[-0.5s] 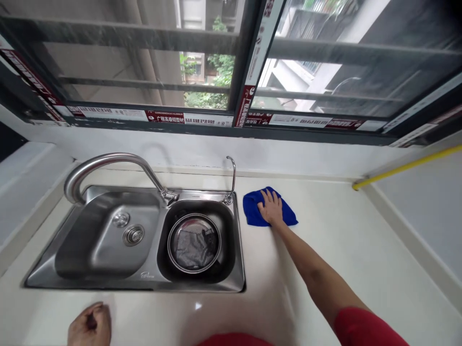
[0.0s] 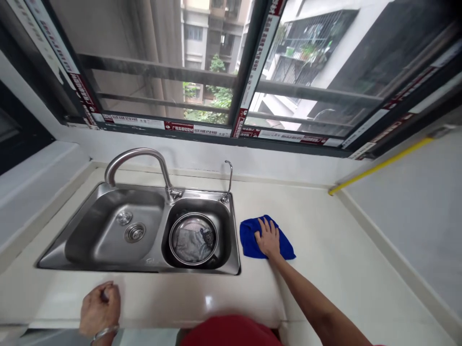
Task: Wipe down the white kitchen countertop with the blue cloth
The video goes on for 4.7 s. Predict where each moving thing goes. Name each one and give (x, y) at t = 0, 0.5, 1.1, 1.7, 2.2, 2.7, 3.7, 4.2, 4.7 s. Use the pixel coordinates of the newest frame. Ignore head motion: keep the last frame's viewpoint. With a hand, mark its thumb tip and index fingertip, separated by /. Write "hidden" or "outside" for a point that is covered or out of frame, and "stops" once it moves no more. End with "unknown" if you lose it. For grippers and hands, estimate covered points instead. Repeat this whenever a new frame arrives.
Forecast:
blue cloth: (265, 238) (274, 273) (237, 291) (284, 302) outside outside (350, 262) (298, 234) (288, 288)
right hand: (258, 232)/(259, 219) (266, 265)/(263, 247) (225, 284)/(228, 263) (278, 294)/(278, 272) outside outside (342, 247)/(356, 246) (291, 225)/(298, 215) (281, 283)/(282, 258)

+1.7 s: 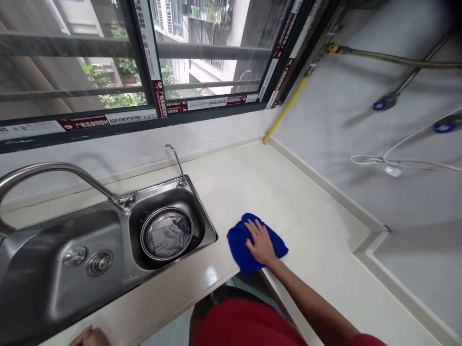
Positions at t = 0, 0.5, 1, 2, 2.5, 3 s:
blue cloth: (255, 243) (317, 298) (315, 288) (287, 190) (251, 188) (255, 231)
right hand: (250, 240)/(245, 224) (308, 287)/(314, 271) (304, 275)/(311, 258) (280, 182)/(288, 178) (244, 183)/(246, 173) (249, 231)/(244, 212)

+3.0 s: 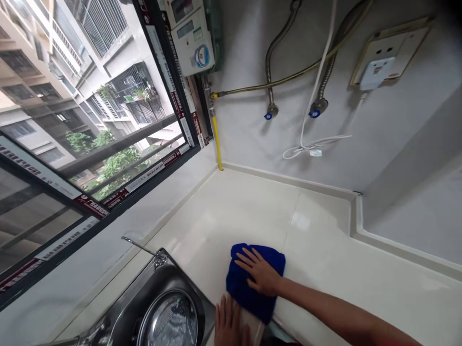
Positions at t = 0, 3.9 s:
blue cloth: (255, 279) (198, 210)
right hand: (250, 281)/(233, 262) (191, 209)/(188, 203)

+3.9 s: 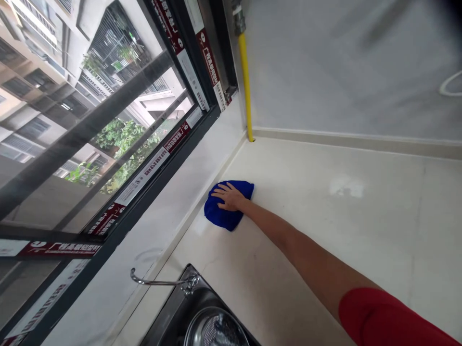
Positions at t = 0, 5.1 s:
blue cloth: (227, 203) (334, 184)
right hand: (218, 204)/(212, 195) (318, 182)/(316, 163)

